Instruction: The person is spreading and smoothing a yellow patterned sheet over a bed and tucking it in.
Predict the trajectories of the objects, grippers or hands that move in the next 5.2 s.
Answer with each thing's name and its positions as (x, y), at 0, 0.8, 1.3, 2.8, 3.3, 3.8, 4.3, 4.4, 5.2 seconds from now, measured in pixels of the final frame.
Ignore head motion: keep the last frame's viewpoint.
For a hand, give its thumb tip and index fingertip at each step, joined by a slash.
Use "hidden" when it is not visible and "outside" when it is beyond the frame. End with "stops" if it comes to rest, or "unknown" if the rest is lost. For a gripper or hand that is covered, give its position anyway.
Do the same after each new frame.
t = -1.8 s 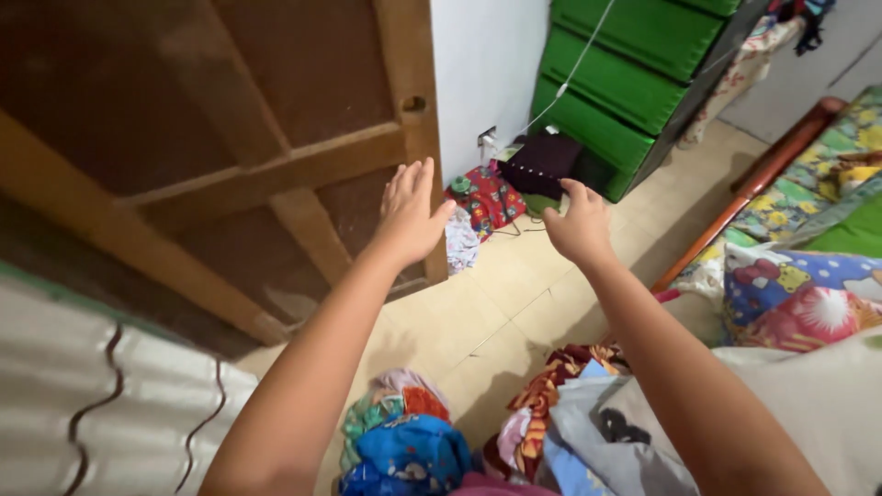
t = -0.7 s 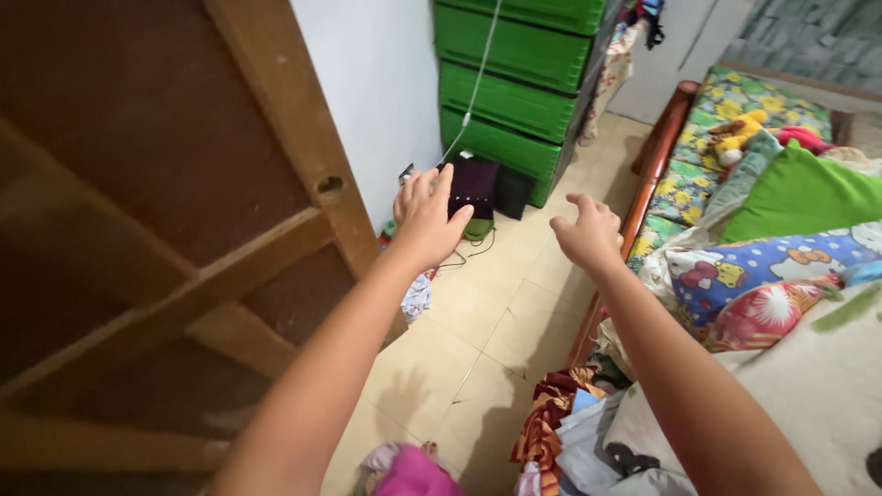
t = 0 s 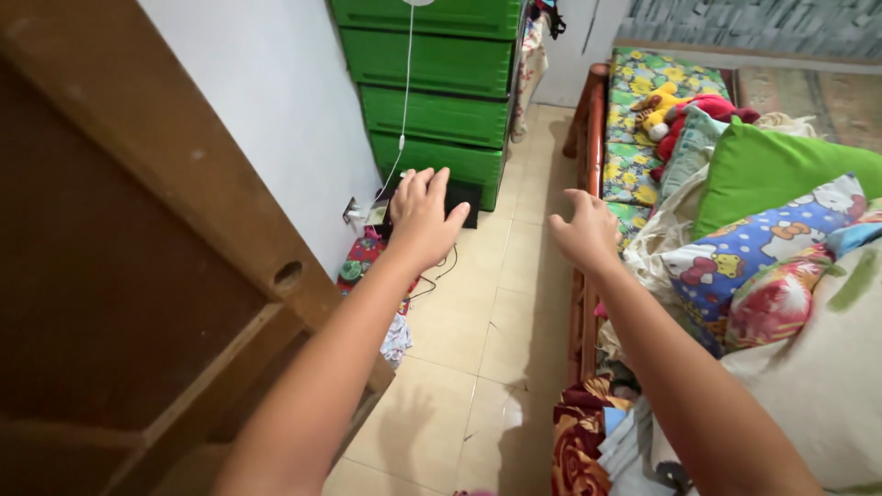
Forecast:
left hand: (464, 208)/(442, 169) (485, 125)/(468, 91) (511, 48)/(499, 19) outside outside outside outside outside outside
right hand: (555, 219)/(570, 192) (555, 151)/(567, 130) (572, 78)/(583, 64) outside outside outside outside outside outside

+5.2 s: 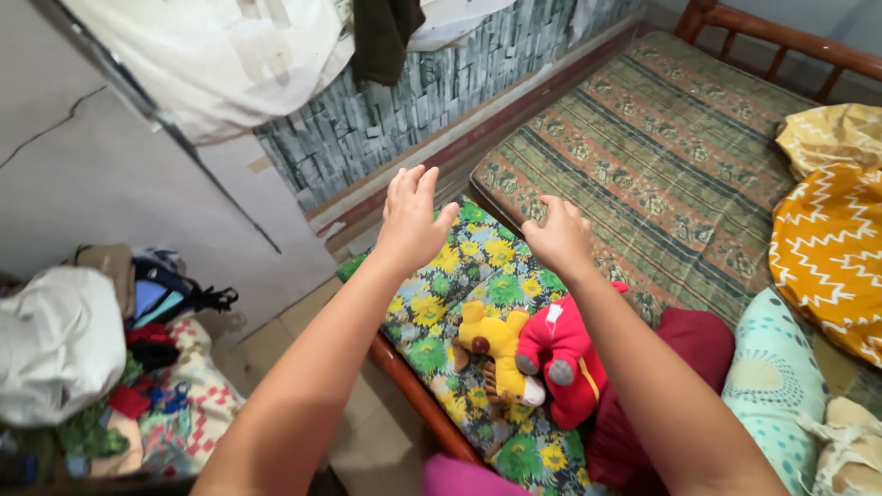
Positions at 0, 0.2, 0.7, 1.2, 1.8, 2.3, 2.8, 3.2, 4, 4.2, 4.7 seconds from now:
left hand: (454, 208)/(432, 169) (445, 183)/(426, 145) (432, 137)/(416, 103) (425, 106)/(413, 74) (420, 76)/(414, 46) (426, 76)/(428, 46) (448, 72)/(450, 45) (458, 59)/(459, 30) (490, 49)/(496, 25) (504, 52)/(511, 27) (519, 58)/(536, 28)
right hand: (531, 224)/(545, 197) (521, 203)/(536, 178) (509, 165)/(525, 145) (509, 147)/(517, 130) (482, 127)/(501, 115) (489, 133)/(501, 120) (510, 124)/(521, 110) (518, 117)/(535, 103) (511, 99)/(537, 92) (516, 104)/(544, 97) (533, 118)/(564, 113)

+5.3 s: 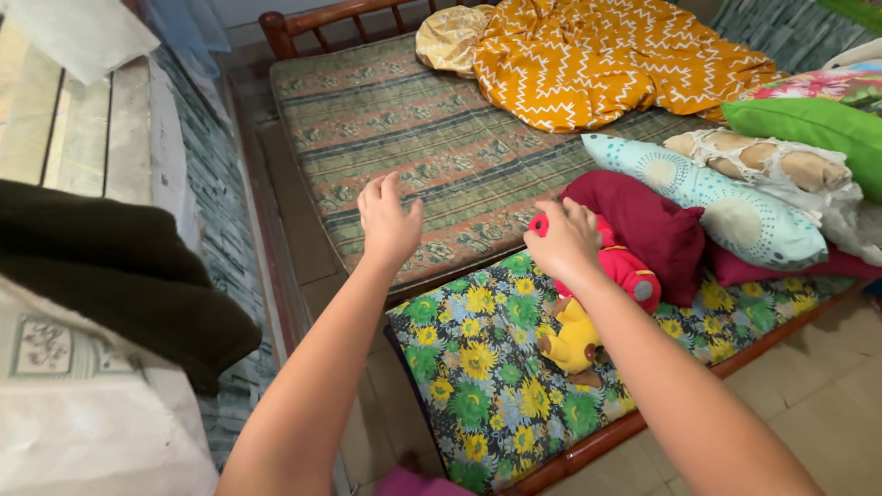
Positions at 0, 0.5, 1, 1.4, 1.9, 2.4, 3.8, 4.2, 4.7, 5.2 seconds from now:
left hand: (416, 204)/(393, 173) (434, 160)/(420, 134) (445, 128)/(433, 100) (446, 114)/(437, 88) (450, 107)/(439, 82) (451, 93)/(442, 73) (442, 49)/(437, 34) (447, 43)/(442, 27) (451, 29)/(446, 13) (474, 14)/outside
right hand: (529, 235)/(542, 201) (533, 206)/(550, 180) (523, 173)/(542, 152) (517, 160)/(538, 138) (520, 141)/(542, 116) (518, 126)/(541, 106) (508, 78)/(532, 63) (517, 72)/(539, 54) (523, 64)/(545, 48) (531, 63)/(553, 49)

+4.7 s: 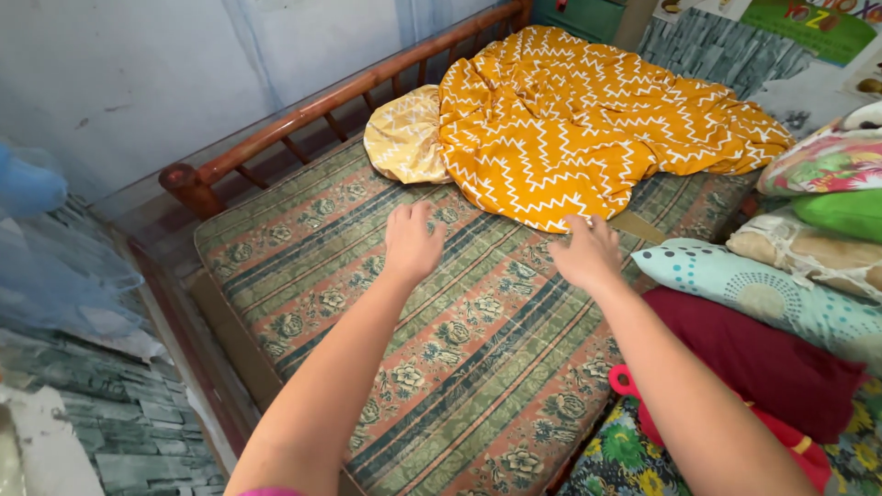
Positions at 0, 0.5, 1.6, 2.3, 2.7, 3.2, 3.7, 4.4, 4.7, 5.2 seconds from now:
yellow zigzag-patterned sheet: (565, 121) (565, 121) (565, 121) (565, 121) (565, 121) (565, 121) (565, 121) (565, 121) (536, 135) (530, 118)
left hand: (441, 225)/(426, 202) (462, 191)/(448, 166) (495, 159)/(491, 128) (508, 158)/(504, 125) (509, 159)/(506, 124) (498, 171)/(494, 139) (490, 178)/(486, 148) (480, 185)/(474, 157) (483, 191)/(480, 164) (495, 187)/(504, 175)
right hand: (553, 248)/(571, 216) (549, 230)/(569, 204) (575, 199)/(602, 180) (583, 189)/(609, 162) (582, 192)/(604, 166) (563, 203)/(581, 177) (538, 217)/(551, 196) (541, 227)/(548, 220) (538, 226)/(541, 221) (514, 183)/(516, 179)

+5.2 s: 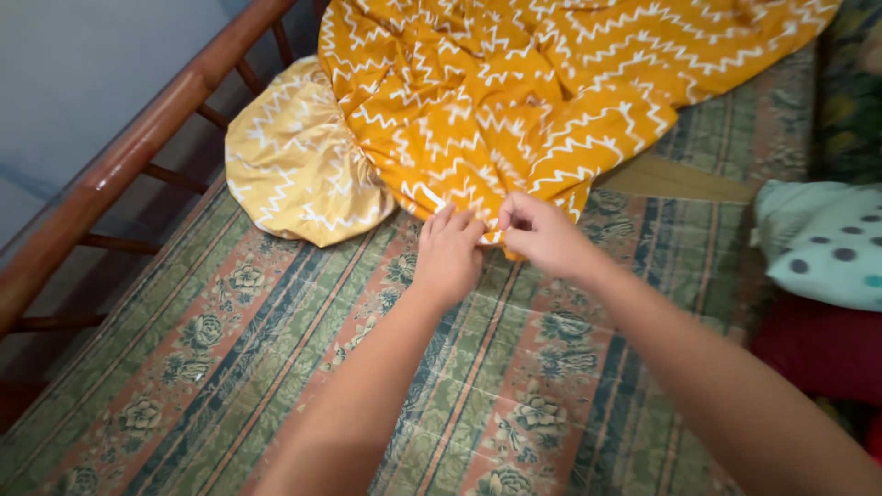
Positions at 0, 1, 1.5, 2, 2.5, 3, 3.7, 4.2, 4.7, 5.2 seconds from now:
yellow zigzag-patterned sheet: (496, 107) (427, 245) hidden (399, 366) hidden hidden hidden hidden hidden hidden
left hand: (472, 249)/(482, 226) (382, 304)/(370, 299) (447, 297)/(442, 287) (400, 262)/(431, 257) (414, 308)/(421, 300) (428, 316)/(426, 302) (359, 329)/(360, 324) (365, 367)/(365, 359) (284, 363)/(282, 345) (315, 362)/(319, 351)
right hand: (505, 239)/(505, 231) (515, 300)/(514, 279) (435, 353)/(440, 298) (446, 319)/(441, 295) (465, 327)/(457, 328) (434, 364)/(434, 308) (457, 383)/(457, 363) (361, 414)/(357, 360) (358, 470)/(373, 452) (311, 371)/(321, 339)

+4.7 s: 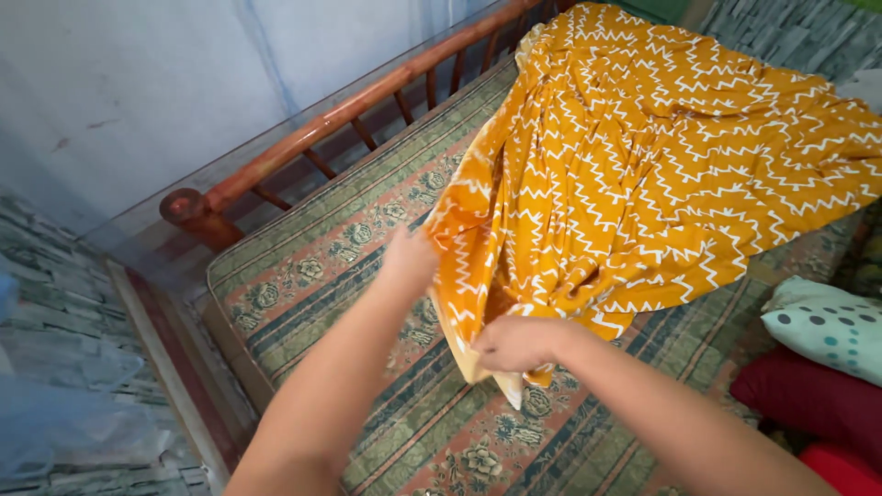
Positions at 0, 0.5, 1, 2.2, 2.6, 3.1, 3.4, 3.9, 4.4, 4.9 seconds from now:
yellow zigzag-patterned sheet: (641, 172) (648, 184) (630, 190) (576, 183) (575, 180) (549, 199) (540, 202) (527, 211) (512, 225) (517, 221)
left hand: (427, 281)/(428, 268) (480, 273)/(481, 268) (406, 262)/(407, 261) (401, 236)/(389, 230) (358, 184)/(372, 198) (198, 215)/(211, 210) (249, 234)/(266, 240) (300, 316)/(295, 323) (256, 246)/(279, 247) (242, 255)/(249, 261)
right hand: (485, 362)/(492, 359) (469, 281)/(477, 265) (472, 331)/(468, 333) (347, 294)/(337, 290) (372, 302)/(369, 283) (390, 319)/(392, 313) (383, 307)/(386, 304) (335, 322)/(340, 319) (333, 359)/(341, 337) (366, 348)/(374, 349)

